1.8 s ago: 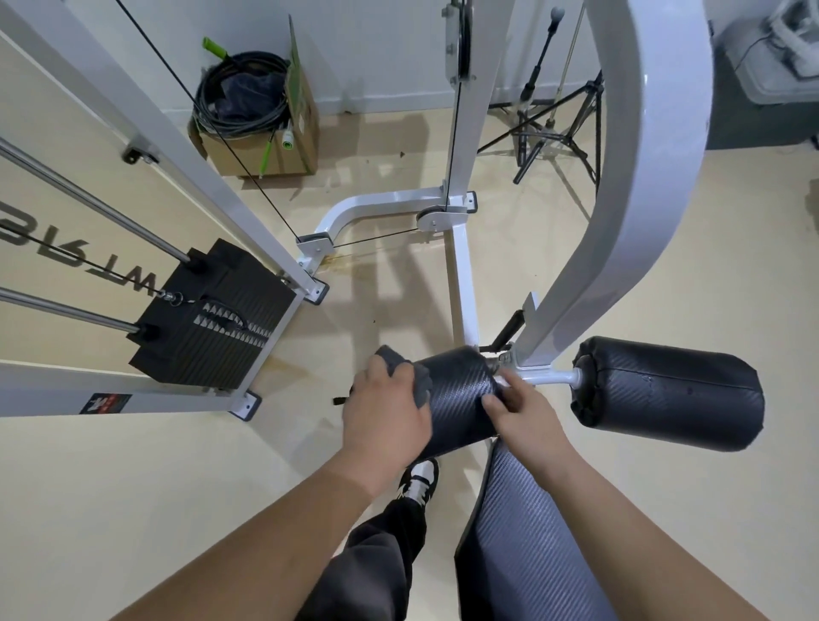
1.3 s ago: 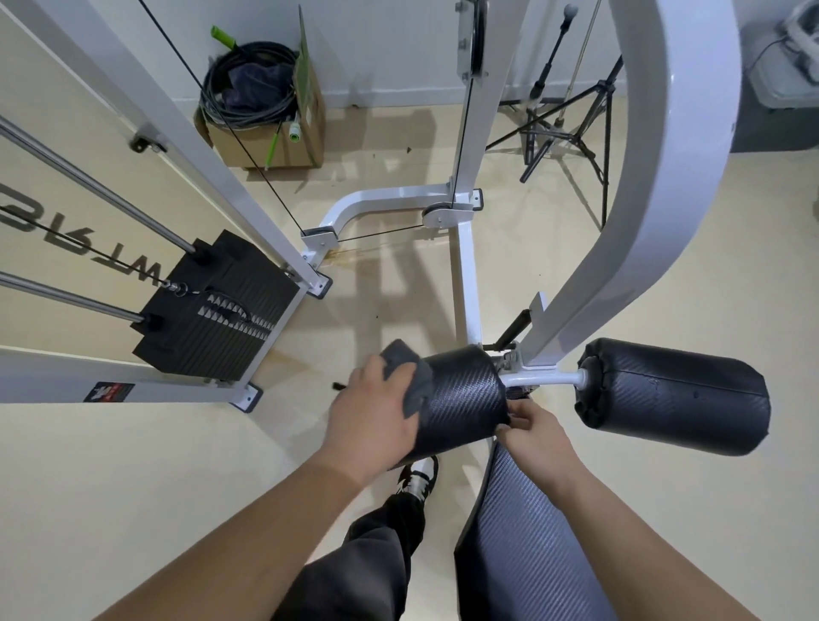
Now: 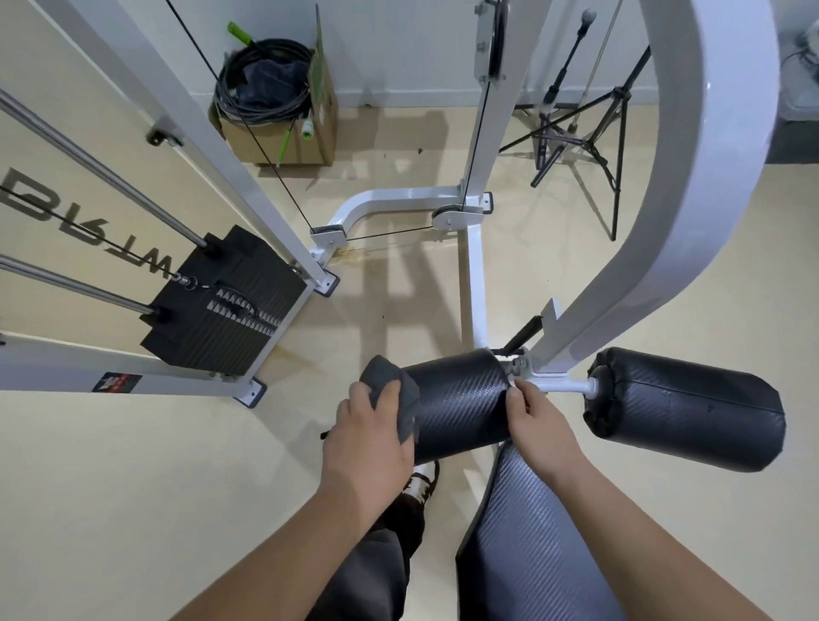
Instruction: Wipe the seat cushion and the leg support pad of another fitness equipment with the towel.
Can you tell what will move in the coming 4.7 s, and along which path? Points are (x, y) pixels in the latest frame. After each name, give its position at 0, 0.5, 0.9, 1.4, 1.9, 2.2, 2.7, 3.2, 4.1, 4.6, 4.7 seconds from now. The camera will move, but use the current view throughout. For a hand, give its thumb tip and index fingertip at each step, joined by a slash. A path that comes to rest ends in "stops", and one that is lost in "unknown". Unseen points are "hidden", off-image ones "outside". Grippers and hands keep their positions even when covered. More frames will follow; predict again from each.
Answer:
grey and green towel: (392, 391) (423, 368) (488, 363) (664, 442) (750, 388) (684, 368) (680, 370) (693, 368) (740, 382) (723, 376) (665, 354)
black leg support roller pad: (686, 408) (686, 408) (686, 408) (720, 415) (709, 415) (711, 419) (717, 416) (713, 416) stops
left hand: (408, 424)/(394, 380) (433, 386)/(423, 357) (502, 389)/(493, 360) (687, 433)/(666, 392) (766, 421)/(749, 383) (682, 396)/(685, 355) (679, 409)/(687, 364) (693, 398)/(697, 360) (734, 404)/(737, 376) (715, 403)/(722, 369) (670, 379)/(662, 342)
right hand: (514, 388)/(502, 390) (512, 392)/(507, 419) (511, 401)/(497, 411) (755, 451)/(741, 439) (784, 428)/(765, 424) (780, 422)/(763, 395) (781, 471)/(771, 434) (782, 456)/(764, 422) (776, 429)/(757, 408) (772, 444)/(758, 414) (771, 446)/(755, 420)

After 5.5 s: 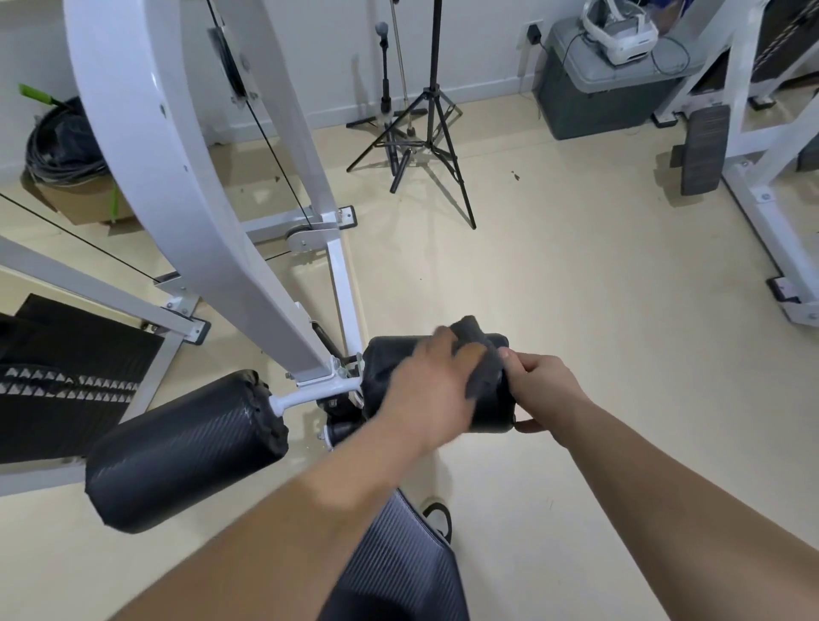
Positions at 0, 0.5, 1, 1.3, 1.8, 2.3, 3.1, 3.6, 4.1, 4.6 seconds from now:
grey and green towel: (479, 357) (470, 346) (445, 376) (428, 400) (486, 361) (502, 373) (381, 404) (444, 341) (395, 337) (382, 336)
left hand: (469, 382)/(474, 351) (461, 360)/(460, 328) (431, 410)/(444, 363) (435, 435)/(438, 391) (483, 402)/(488, 360) (488, 424)/(498, 387) (395, 446)/(380, 406) (436, 387)/(441, 349) (401, 371)/(398, 331) (389, 358)/(381, 324)
right hand: (505, 355)/(493, 382) (511, 352)/(497, 382) (511, 399)/(497, 377) (499, 364)/(496, 372) (506, 380)/(490, 377) (516, 383)/(497, 389) (507, 352)/(518, 396) (504, 346)/(509, 391) (505, 343)/(497, 347) (498, 363)/(505, 379)

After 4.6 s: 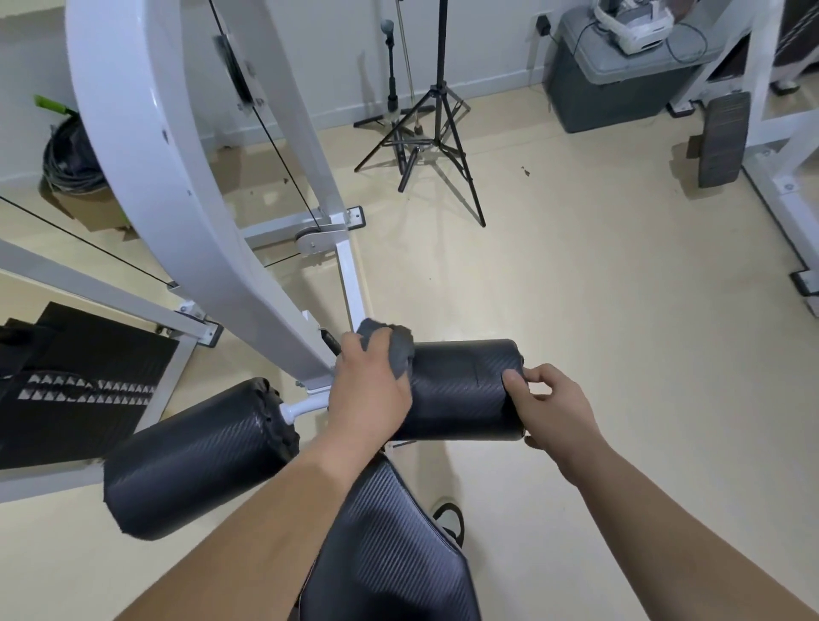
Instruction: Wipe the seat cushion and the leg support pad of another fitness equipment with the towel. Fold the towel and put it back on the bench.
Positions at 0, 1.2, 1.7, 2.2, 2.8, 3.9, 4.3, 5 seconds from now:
grey and green towel: (390, 344) (422, 359) (427, 350) (424, 338) (404, 352) outside outside hidden
black leg support roller pad: (453, 389) (454, 393) (458, 391) (452, 391) (451, 396) outside hidden hidden
left hand: (397, 366)/(389, 332) (435, 403)/(426, 360) (431, 370)/(429, 339) (431, 358)/(427, 337) (411, 383)/(406, 347) outside unknown
right hand: (507, 371)/(515, 387) (502, 383)/(498, 363) (504, 402)/(513, 366) (503, 380)/(519, 389) (506, 409)/(515, 372) outside outside unknown

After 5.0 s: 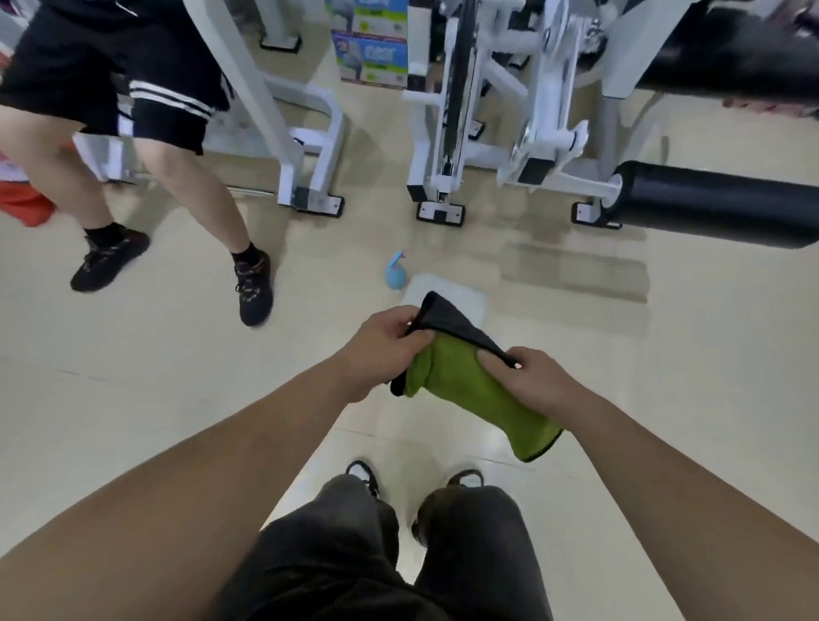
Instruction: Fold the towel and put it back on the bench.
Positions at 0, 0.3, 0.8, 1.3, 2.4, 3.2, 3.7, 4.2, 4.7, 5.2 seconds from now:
grey and green towel: (471, 374) (480, 336) (445, 314) (441, 317) (434, 316) (447, 294) (454, 286) (444, 319) (442, 317) (436, 313)
left hand: (429, 331)/(438, 329) (452, 279)/(454, 278) (420, 282)/(419, 283) (415, 288)/(412, 287) (404, 299)/(408, 301) (427, 262)/(421, 264) (427, 275)/(423, 275) (423, 275)/(426, 265) (415, 328)/(413, 317) (397, 311)/(399, 310)
right hand: (478, 352)/(492, 381) (497, 368)/(504, 364) (476, 314)/(482, 307) (475, 318)/(479, 318) (452, 333)/(445, 333) (485, 277)/(488, 279) (487, 289)/(493, 280) (477, 290)/(478, 284) (458, 341)/(454, 342) (441, 339)/(442, 338)

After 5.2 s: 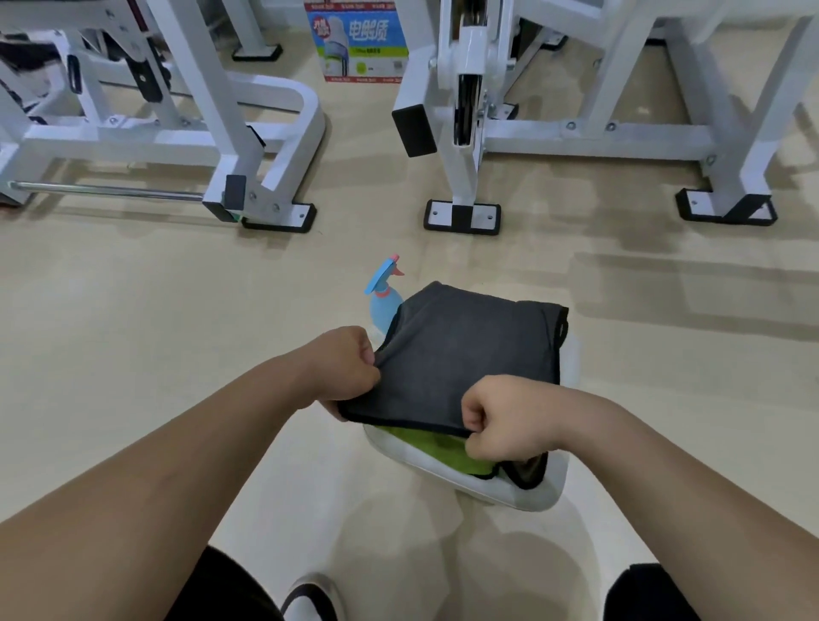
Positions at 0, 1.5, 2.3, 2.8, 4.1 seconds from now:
grey and green towel: (463, 371) (496, 321) (474, 375) (459, 366) (495, 386)
left hand: (367, 371)/(372, 367) (432, 230)/(426, 225) (426, 328)/(396, 325) (400, 303)/(385, 313) (470, 424)/(480, 353)
right hand: (480, 443)/(483, 440) (601, 271)/(593, 257) (541, 365)/(554, 343) (519, 339)/(535, 348) (521, 345)/(535, 340)

